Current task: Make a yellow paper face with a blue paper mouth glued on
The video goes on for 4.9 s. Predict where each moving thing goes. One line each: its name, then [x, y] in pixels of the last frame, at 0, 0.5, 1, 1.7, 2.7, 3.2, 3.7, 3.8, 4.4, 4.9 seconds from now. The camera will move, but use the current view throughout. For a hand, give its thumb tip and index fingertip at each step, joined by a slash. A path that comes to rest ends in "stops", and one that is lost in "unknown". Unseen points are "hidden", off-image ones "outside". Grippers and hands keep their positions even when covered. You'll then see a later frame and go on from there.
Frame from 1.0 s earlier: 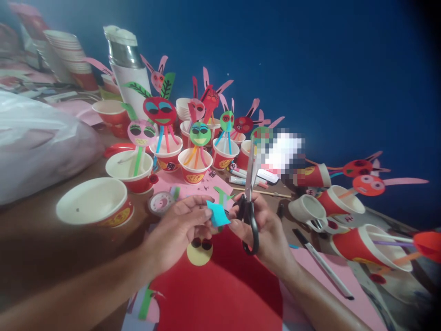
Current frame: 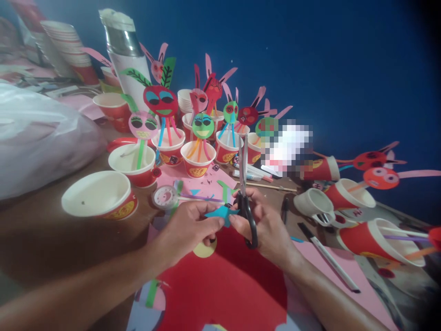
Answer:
black-handled scissors: [243, 200] [231, 209] [223, 217] stops
small blue paper piece: [223, 214] [204, 187] [198, 182] stops
left hand: [226, 221]/[225, 221] [208, 192]/[203, 195] [203, 187]/[203, 188] [205, 190]/[205, 192] stops
right hand: [228, 220]/[236, 200] [230, 231]/[227, 219] [220, 237]/[223, 228] [218, 241]/[221, 229] [220, 241]/[221, 229] [221, 241]/[224, 230] [222, 240]/[224, 228] [221, 239]/[223, 228] [219, 239]/[222, 227] [215, 240]/[219, 229]

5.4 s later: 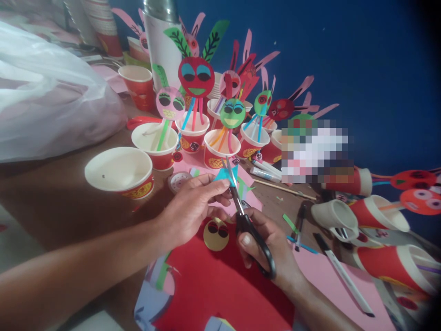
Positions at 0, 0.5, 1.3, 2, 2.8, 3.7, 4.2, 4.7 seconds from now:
black-handled scissors: [242, 217] [241, 217] [270, 199] [284, 219] [284, 258] stops
small blue paper piece: [225, 176] [225, 176] [222, 179] [230, 191] [230, 187] [241, 204] [242, 209] [217, 235]
left hand: [232, 182]/[231, 188] [232, 183]/[230, 189] [229, 186]/[229, 192] [222, 182]/[243, 190] [228, 185]/[236, 195] [246, 206]/[251, 206] [241, 207]/[245, 195] [198, 278]/[221, 275]
right hand: [231, 242]/[237, 228] [231, 242]/[233, 226] [253, 219]/[258, 205] [285, 229]/[281, 212] [310, 281]/[287, 260] [261, 211]/[253, 218] [246, 216]/[250, 228] [232, 245]/[232, 256]

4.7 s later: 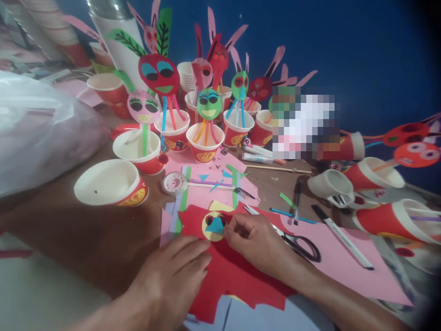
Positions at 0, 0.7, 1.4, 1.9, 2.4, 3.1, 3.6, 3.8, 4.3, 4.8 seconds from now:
black-handled scissors: [284, 235] [284, 235] [284, 235] [284, 235] [284, 235] [284, 235] [284, 235] [284, 235] [280, 232] [306, 232]
small blue paper piece: [216, 225] [216, 236] [214, 239] [215, 238] [215, 238] [234, 211] [223, 184] [219, 183] stops
left hand: [200, 268]/[221, 261] [200, 270]/[211, 261] [197, 264]/[209, 255] [198, 263]/[209, 256] [190, 260]/[205, 252] [242, 220]/[233, 227] [230, 190]/[224, 196] [224, 189]/[219, 195] stops
right hand: [231, 233]/[232, 242] [233, 244]/[233, 250] [232, 243]/[231, 248] [233, 243]/[232, 248] [230, 246]/[233, 254] [247, 222]/[252, 233] [279, 203]/[273, 208] [299, 224]/[289, 219] [306, 253]/[288, 232] [304, 249]/[294, 225]

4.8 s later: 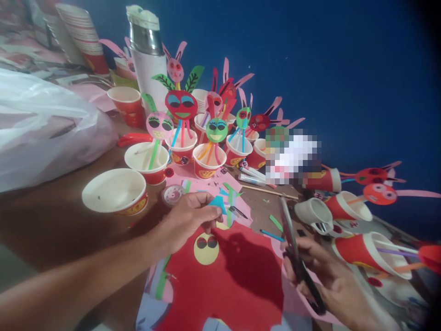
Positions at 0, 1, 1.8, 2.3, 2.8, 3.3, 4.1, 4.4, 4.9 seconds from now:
black-handled scissors: [294, 255] [230, 232] [226, 234] [226, 233] stops
right hand: [291, 271]/[283, 248] [245, 268]/[232, 243] [244, 263]/[230, 242] [243, 263]/[230, 245] [241, 263]/[231, 243] [241, 265]/[232, 240] [237, 262]/[231, 243] stops

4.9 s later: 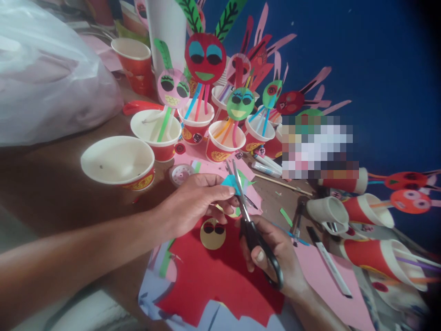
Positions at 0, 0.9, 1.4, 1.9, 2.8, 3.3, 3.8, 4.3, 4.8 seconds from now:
black-handled scissors: [247, 221] [246, 221] [271, 209] [281, 209] [269, 207] [260, 211] [256, 220] [253, 224] [256, 220]
small blue paper piece: [230, 183] [230, 184] [235, 190] [246, 213] [248, 216] [238, 191] [234, 187] [234, 187] [236, 197]
left hand: [236, 192]/[236, 198] [236, 192]/[236, 198] [244, 197]/[236, 204] [251, 218]/[240, 232] [249, 214]/[240, 217] [238, 197]/[231, 197] [234, 190]/[229, 193] [235, 190]/[229, 192] [235, 199]/[229, 198]
right hand: [251, 251]/[242, 231] [245, 247]/[239, 233] [267, 235]/[255, 209] [251, 224]/[265, 203] [256, 229]/[250, 207] [270, 239]/[251, 217] [266, 251]/[248, 227] [264, 256]/[246, 229] [268, 252]/[252, 230]

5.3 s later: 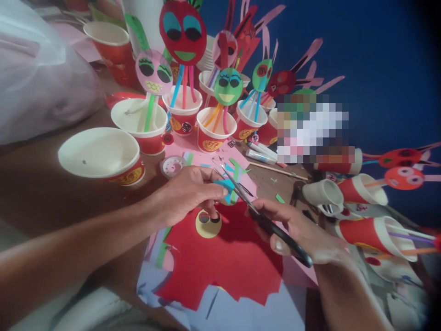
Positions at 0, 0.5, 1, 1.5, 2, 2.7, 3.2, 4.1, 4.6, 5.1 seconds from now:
black-handled scissors: [256, 213] [255, 213] [255, 212] [260, 198] [248, 204] [244, 207] stops
small blue paper piece: [226, 189] [226, 191] [225, 191] [227, 186] [225, 181] [222, 179] stops
left hand: [228, 193]/[225, 194] [227, 194]/[222, 198] [227, 193]/[225, 195] [229, 189]/[223, 192] [230, 185]/[223, 188] [225, 183]/[223, 183] stops
right hand: [266, 244]/[249, 217] [262, 245]/[249, 222] [259, 242]/[247, 220] [258, 221]/[251, 205] [258, 231]/[243, 215] [253, 236]/[242, 220] [248, 237]/[240, 218] stops

